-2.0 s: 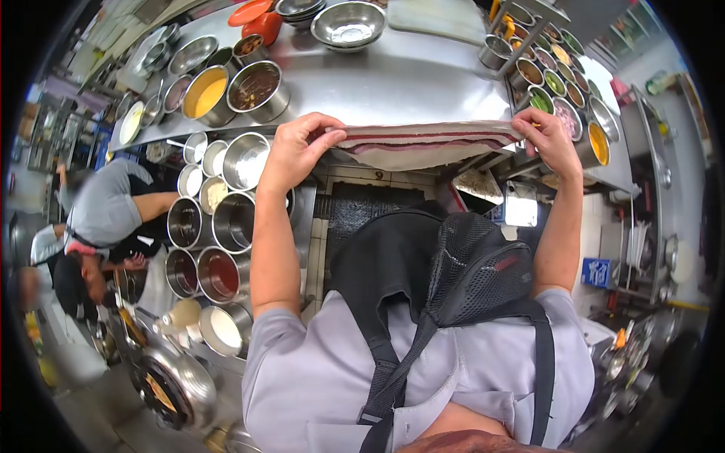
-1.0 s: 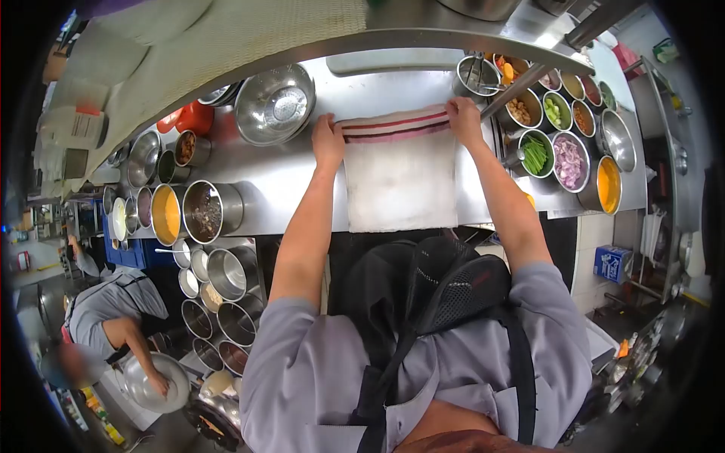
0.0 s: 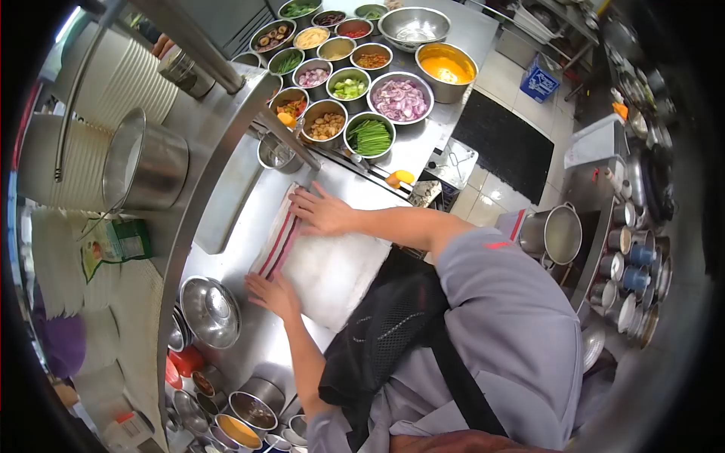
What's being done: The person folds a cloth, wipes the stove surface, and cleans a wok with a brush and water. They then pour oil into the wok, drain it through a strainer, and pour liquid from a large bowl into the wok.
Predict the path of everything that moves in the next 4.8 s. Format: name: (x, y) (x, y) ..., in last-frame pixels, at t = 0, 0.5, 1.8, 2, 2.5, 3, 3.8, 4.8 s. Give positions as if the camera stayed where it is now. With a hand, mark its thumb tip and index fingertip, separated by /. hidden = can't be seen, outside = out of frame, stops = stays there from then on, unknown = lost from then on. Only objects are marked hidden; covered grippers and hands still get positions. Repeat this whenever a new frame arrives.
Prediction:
white cloth with red stripes: (327, 260) (324, 265) (359, 316) (361, 316) (326, 315) (317, 273) (317, 276) (321, 280)
left hand: (276, 272)/(251, 275) (353, 336)/(344, 333) (380, 371)/(373, 364) (388, 374)/(383, 367) (310, 363)/(305, 359) (278, 306)/(276, 307) (325, 331)/(323, 335) (324, 338)/(326, 339)
right hand: (302, 231)/(292, 205) (389, 258)/(391, 247) (436, 286)/(427, 276) (441, 291)/(432, 284) (379, 260)/(378, 254) (326, 217)/(332, 212) (373, 254)/(380, 249) (383, 246)/(382, 245)

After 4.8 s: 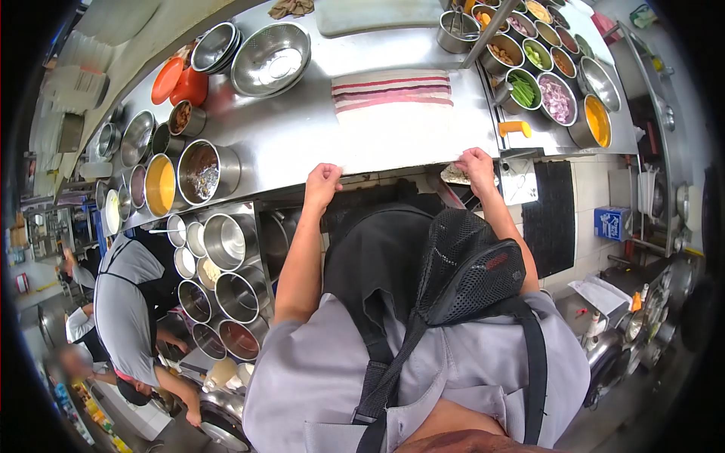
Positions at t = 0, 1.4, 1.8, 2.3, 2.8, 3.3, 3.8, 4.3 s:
left hand: (340, 168)/(338, 171) (371, 149)/(353, 128) (374, 133)/(347, 106) (347, 98)/(334, 82) (334, 79)/(327, 74) (333, 97)/(329, 92) (330, 133)/(332, 126) (368, 128)/(351, 102)
right hand: (461, 154)/(461, 154) (434, 137)/(448, 113) (421, 128)/(434, 98) (437, 89)/(438, 75) (435, 74)/(439, 68) (452, 80)/(447, 73) (449, 127)/(449, 123) (422, 128)/(424, 105)

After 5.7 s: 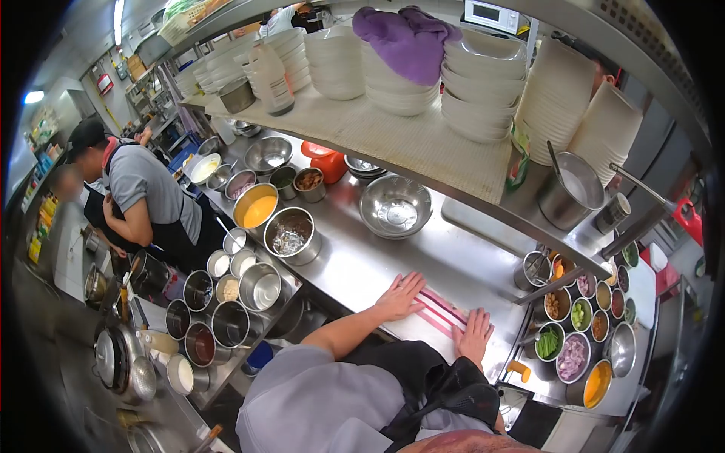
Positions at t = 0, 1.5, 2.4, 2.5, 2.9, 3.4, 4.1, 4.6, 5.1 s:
left hand: (424, 304)/(423, 278) (412, 279)/(411, 268) (415, 280)/(409, 250) (419, 270)/(405, 245) (415, 265)/(406, 253) (406, 281)/(408, 265) (430, 305)/(426, 277) (402, 299)/(408, 282) (396, 322)/(404, 308)
right hand: (457, 326)/(476, 310) (483, 327)/(491, 329) (487, 322)/(500, 308) (496, 311)/(501, 303) (497, 310)/(499, 308) (484, 331)/(487, 327) (465, 325)/(484, 308) (472, 339)/(481, 328) (462, 365)/(467, 352)

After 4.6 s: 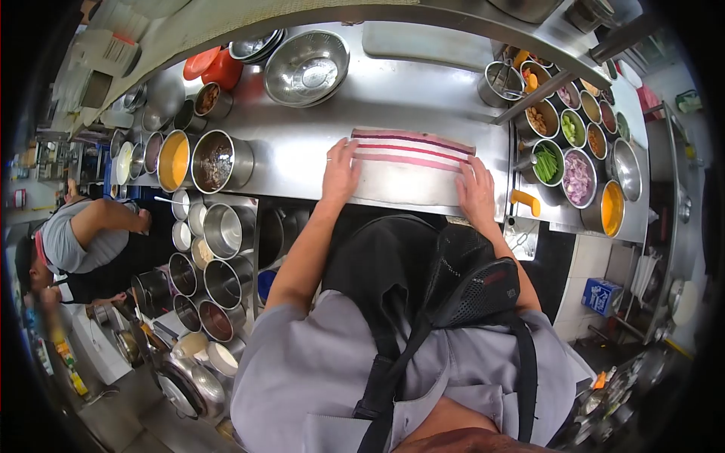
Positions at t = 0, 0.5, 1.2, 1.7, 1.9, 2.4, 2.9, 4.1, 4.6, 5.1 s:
white cloth with red stripes: (409, 168) (410, 169) (412, 156) (413, 147) stops
left hand: (359, 163)/(355, 142) (364, 192)/(365, 173) (351, 153)/(354, 146) (361, 129)/(359, 124) (360, 127)/(356, 115) (361, 151)/(353, 151) (354, 149)/(347, 152) (364, 131)/(359, 119) (394, 150)/(376, 122) (413, 161)/(414, 137)
right hand: (458, 181)/(464, 164) (460, 213)/(459, 197) (476, 170)/(476, 166) (472, 140)/(470, 138) (475, 144)/(480, 146) (460, 163)/(467, 165) (470, 165)/(474, 169) (460, 142)/(469, 128) (445, 152)/(459, 129) (462, 145)/(467, 136)

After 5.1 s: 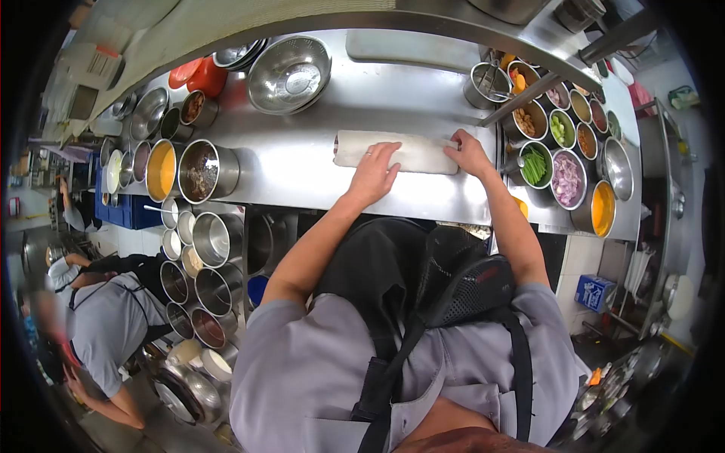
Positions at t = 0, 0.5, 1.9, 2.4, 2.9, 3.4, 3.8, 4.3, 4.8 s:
white cloth with red stripes: (399, 153) (371, 148) (307, 196) (245, 273) (229, 344) (362, 421) (378, 433) (381, 422) (381, 424)
left hand: (396, 167)/(397, 143) (357, 145)/(339, 126) (241, 214)/(286, 183) (207, 284)/(230, 259) (207, 365)/(207, 341) (358, 435)/(356, 423) (374, 444)/(379, 439) (379, 423)/(385, 426) (381, 426)/(393, 428)
right hand: (447, 149)/(452, 139) (440, 116)/(439, 113) (306, 190)/(312, 156) (173, 447)/(103, 366) (176, 377)/(168, 363) (279, 298)/(294, 297) (275, 341)/(282, 327) (280, 388)/(278, 380) (282, 405)/(271, 415)

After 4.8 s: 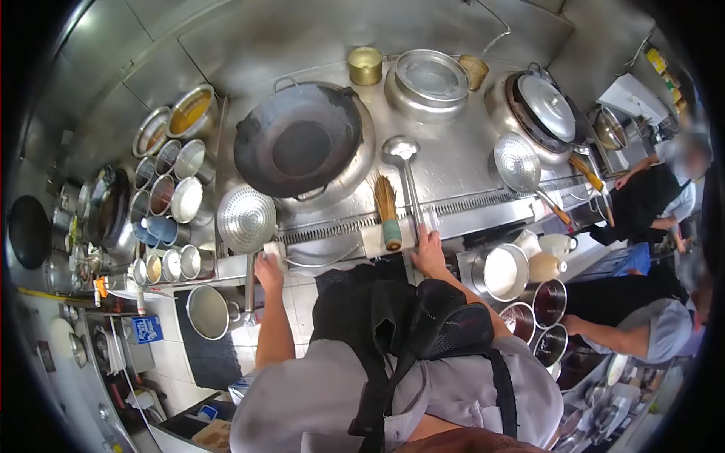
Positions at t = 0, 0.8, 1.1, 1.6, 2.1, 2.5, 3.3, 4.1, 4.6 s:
steel ladle with wooden handle: (411, 189) (515, 105) (505, 76) (449, 159) (420, 185) (414, 177) (156, 254) (127, 315) (137, 297)
left hand: (273, 255)/(259, 252) (281, 311)/(271, 315) (289, 333)/(283, 341) (297, 333)/(298, 338) (300, 369)/(306, 372) (268, 408)/(274, 406) (235, 407)/(237, 404) (215, 421)/(217, 423) (188, 390)/(189, 391)
right hand: (411, 253)/(424, 225) (503, 119)/(505, 125) (493, 96)/(498, 100) (444, 202)/(451, 187) (422, 227)/(428, 209) (390, 225)/(396, 226) (161, 316)/(162, 304) (134, 340)/(135, 337) (140, 349)/(139, 338)

